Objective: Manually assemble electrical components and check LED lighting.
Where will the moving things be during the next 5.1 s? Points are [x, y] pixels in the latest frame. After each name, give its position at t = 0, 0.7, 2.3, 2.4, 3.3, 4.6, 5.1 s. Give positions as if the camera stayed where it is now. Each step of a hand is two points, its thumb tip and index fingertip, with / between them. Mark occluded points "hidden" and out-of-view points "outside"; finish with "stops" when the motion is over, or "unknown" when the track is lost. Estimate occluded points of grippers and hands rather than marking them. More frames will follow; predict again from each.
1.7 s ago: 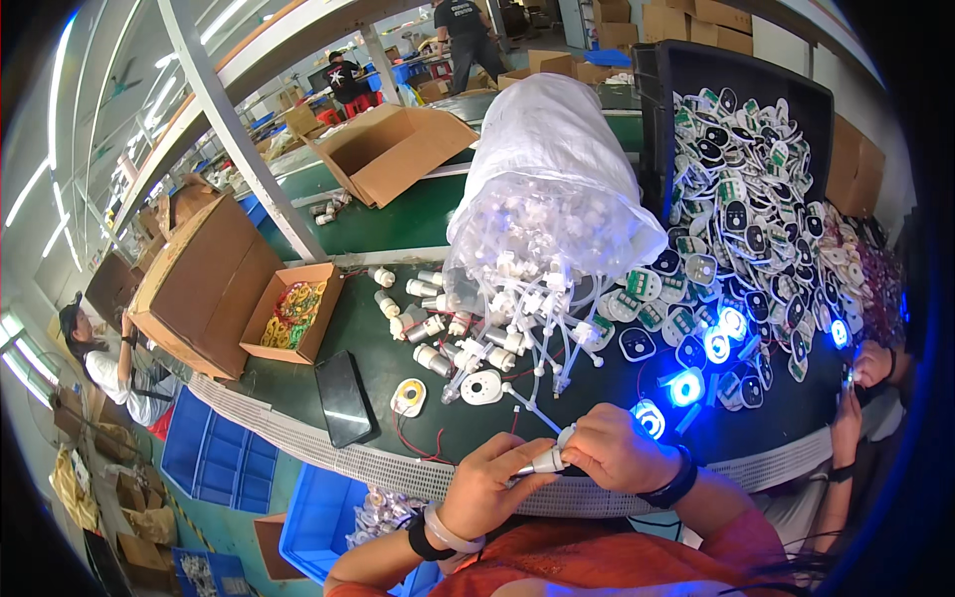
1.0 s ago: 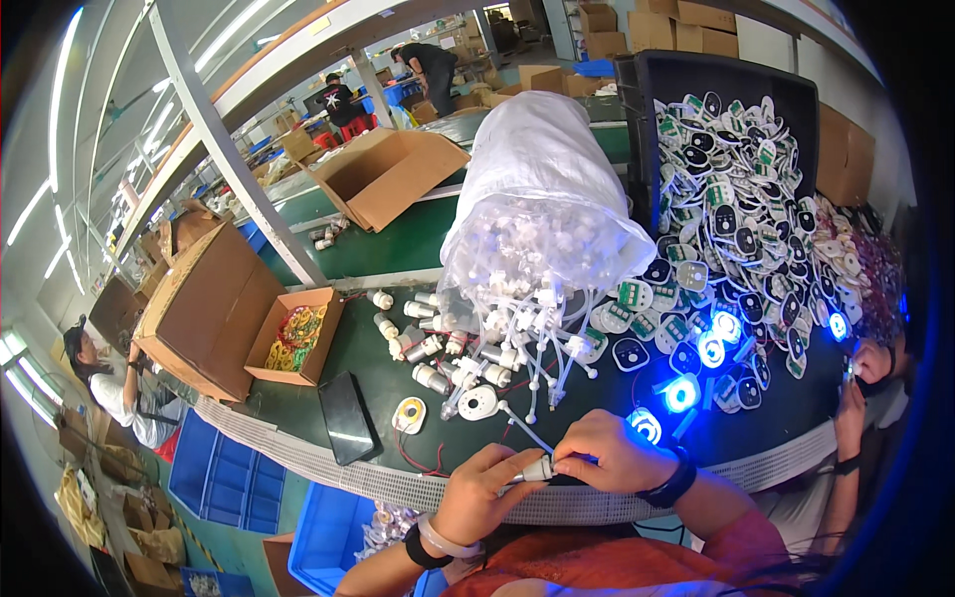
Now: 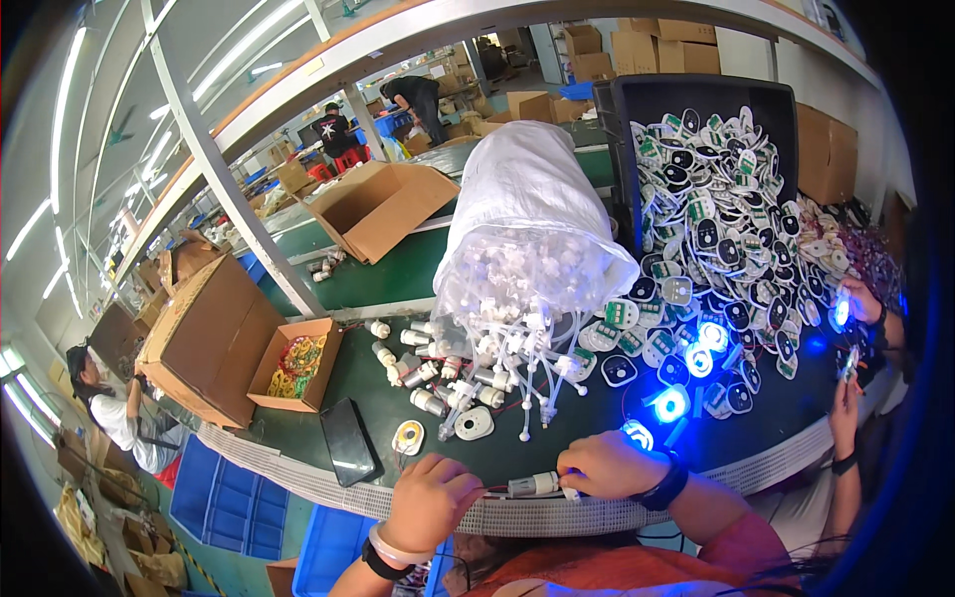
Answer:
left hand: [484, 494]/[478, 485] [511, 481]/[516, 468] [528, 476]/[533, 481] [527, 476]/[532, 481] [536, 439]/[544, 426] [728, 371]/[723, 344] [534, 368]/[553, 360]
right hand: [563, 483]/[567, 474] [541, 491]/[528, 473] [548, 476]/[551, 470] [547, 476]/[551, 470] [534, 506]/[543, 503] [523, 525]/[523, 513] [542, 504]/[546, 497]

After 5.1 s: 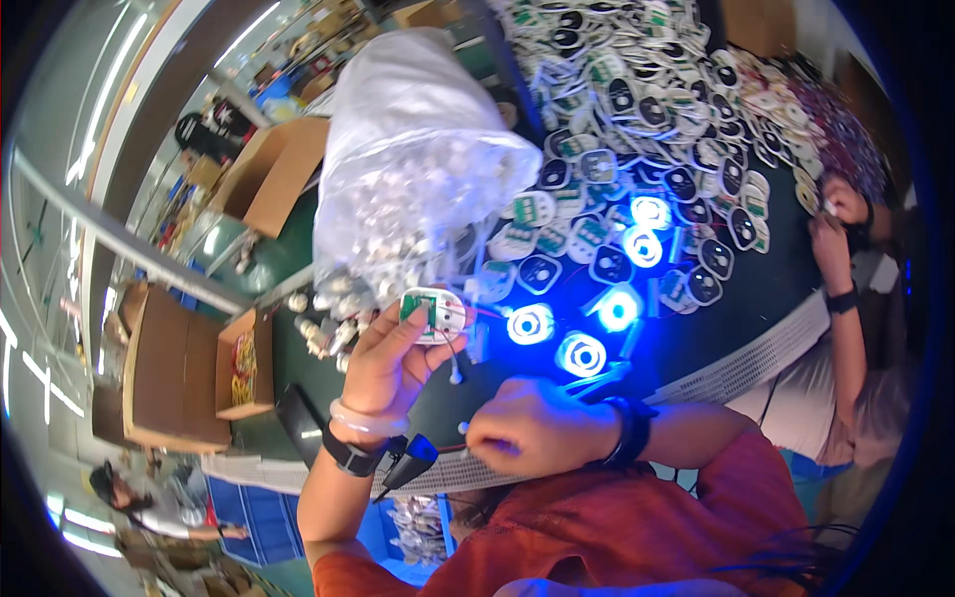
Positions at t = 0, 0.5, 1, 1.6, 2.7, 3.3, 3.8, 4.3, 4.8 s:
small pump motor with clear tube: hidden hidden hidden hidden hidden [379, 429] [341, 441] [358, 448] [350, 514]
white panel with green circuit board: [433, 315] [456, 390] [465, 392] [469, 391] [451, 381] [358, 374] [281, 345] [296, 345] [327, 435]
white LED ring with wires: [530, 324] [530, 324] [530, 324] [530, 324] [530, 324] [499, 343] [473, 436] [514, 423] [524, 431]
left hand: [420, 312]/[446, 292] [451, 399]/[459, 376] [461, 409]/[464, 383] [472, 407]/[472, 378] [445, 406]/[435, 376] [351, 393]/[337, 364] [273, 371]/[256, 323] [291, 371]/[275, 320] [334, 459]/[313, 410]
right hand: [481, 459]/[483, 451] [482, 397]/[479, 390] [488, 400]/[488, 394] [486, 397]/[487, 390] [486, 408]/[473, 391] [499, 353]/[485, 339] [484, 386]/[476, 379] [487, 388]/[473, 397] [469, 367]/[458, 412]

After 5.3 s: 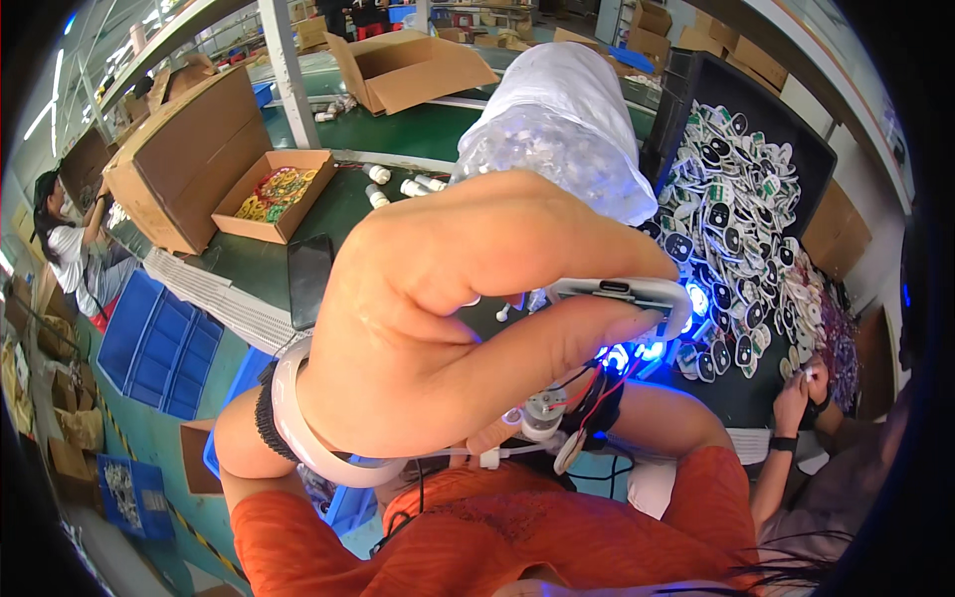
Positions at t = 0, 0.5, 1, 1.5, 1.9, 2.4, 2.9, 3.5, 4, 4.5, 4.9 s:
small pump motor with clear tube: [542, 413] [421, 417] [277, 430] hidden hidden hidden hidden hidden hidden hidden hidden
white panel with green circuit board: [619, 300] [319, 333] [208, 395] hidden hidden hidden hidden hidden hidden hidden hidden
white LED ring with wires: [569, 452] [392, 464] hidden hidden hidden hidden hidden hidden hidden hidden hidden
left hand: [595, 343]/[638, 277] [279, 328]/[308, 296] [159, 348]/[199, 360] [300, 382]/[301, 384] [374, 382]/[375, 370] [337, 397]/[341, 387] [371, 367]/[372, 361] [363, 367]/[368, 364] [333, 382]/[342, 380] [333, 404]/[341, 405] [365, 432]/[364, 442]
right hand: [473, 449]/[418, 411] [437, 377]/[406, 346] [388, 422]/[357, 406] [475, 404]/[461, 403] [470, 422]/[459, 419] [473, 417]/[463, 416] [493, 396]/[485, 400] [507, 361]/[503, 371] [509, 354]/[507, 365] stops

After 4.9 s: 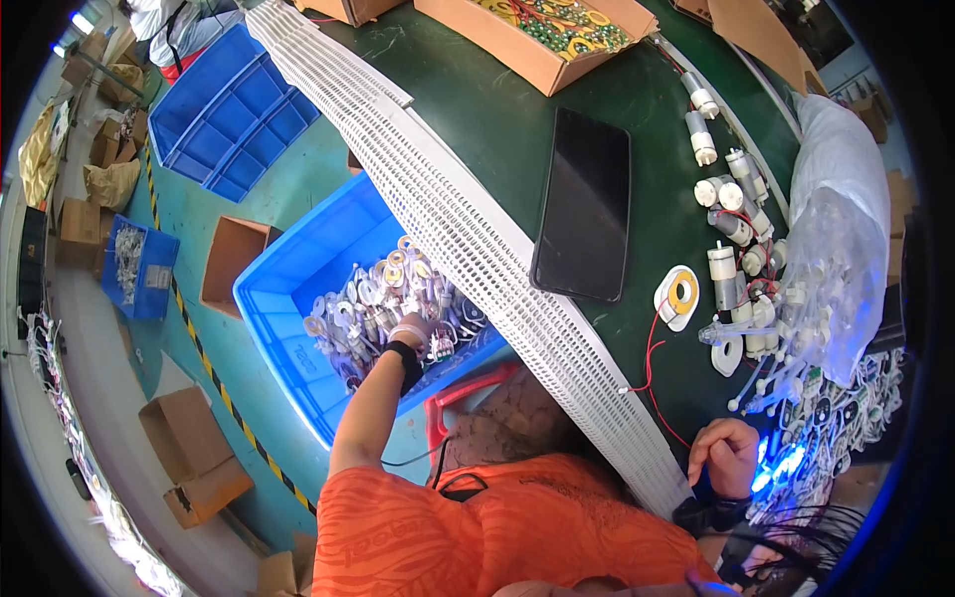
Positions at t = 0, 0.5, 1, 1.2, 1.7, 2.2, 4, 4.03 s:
left hand: [443, 321]/[433, 327] [446, 327]/[437, 333] [455, 340]/[438, 340] [451, 336]/[438, 334] [460, 310]/[459, 322] [494, 280]/[501, 292] [464, 254]/[462, 244] [476, 257]/[474, 248]

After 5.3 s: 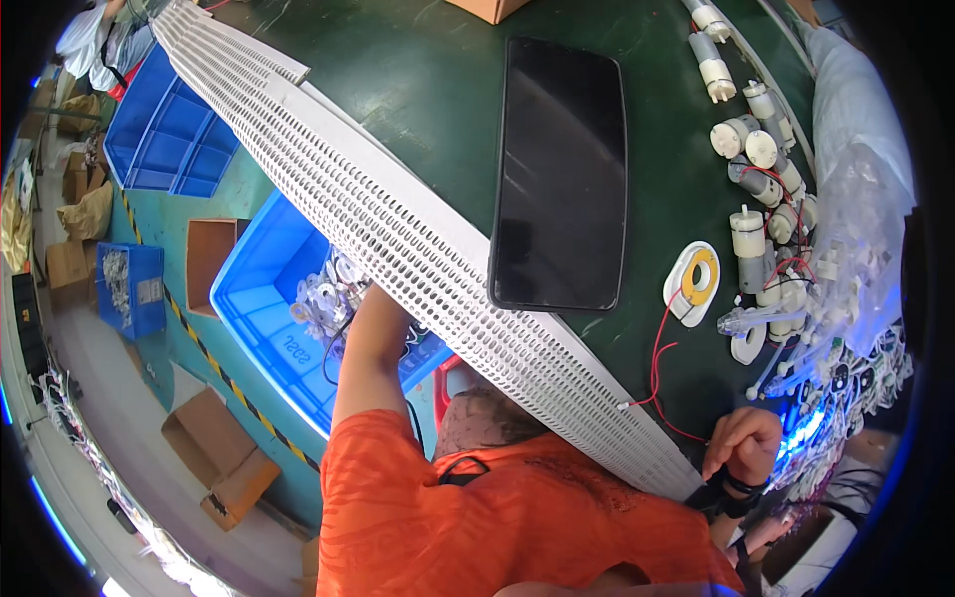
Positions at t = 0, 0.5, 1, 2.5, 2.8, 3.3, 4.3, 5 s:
small white and grey pump motor: hidden hidden hidden hidden hidden [741, 122] [726, 442] [789, 390]
small white and grey pump motor: hidden hidden hidden hidden hidden hidden [762, 408] [804, 390]
left hand: [424, 254]/[413, 246] [402, 360]/[405, 340] [497, 379]/[513, 346] [797, 252]/[804, 231] [709, 152]/[739, 123] [742, 137]/[727, 99] [746, 424]/[760, 412] [780, 402]/[772, 397]
right hand: [749, 441]/[725, 445] [717, 435]/[688, 433] [689, 543]/[684, 525] [784, 406]/[789, 395] [781, 406]/[787, 395] [773, 413]/[783, 397] [743, 429]/[754, 411] [796, 404]/[799, 351]

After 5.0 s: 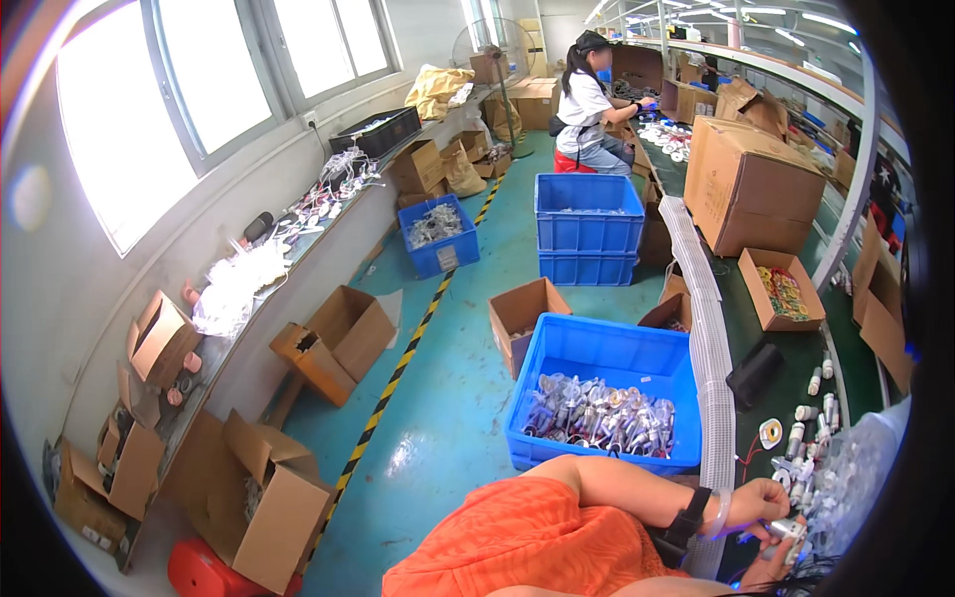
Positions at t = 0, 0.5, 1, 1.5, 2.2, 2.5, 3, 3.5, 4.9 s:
small white and grey pump motor: [788, 528] [793, 582] hidden hidden hidden hidden outside [777, 595] [736, 595]
small white and grey pump motor: [792, 549] hidden hidden hidden hidden hidden hidden outside outside
clear tube with white connector: hidden hidden [811, 553] [812, 556] [802, 566] [798, 571] hidden hidden [774, 591]
left hand: [785, 514]/[781, 515] [730, 580]/[730, 584] [775, 503]/[790, 501] [766, 549]/[774, 554] [802, 519]/[808, 524] [781, 563]/[794, 559] [791, 568]/[798, 572] [784, 572]/[790, 577] [737, 570]/[751, 581]

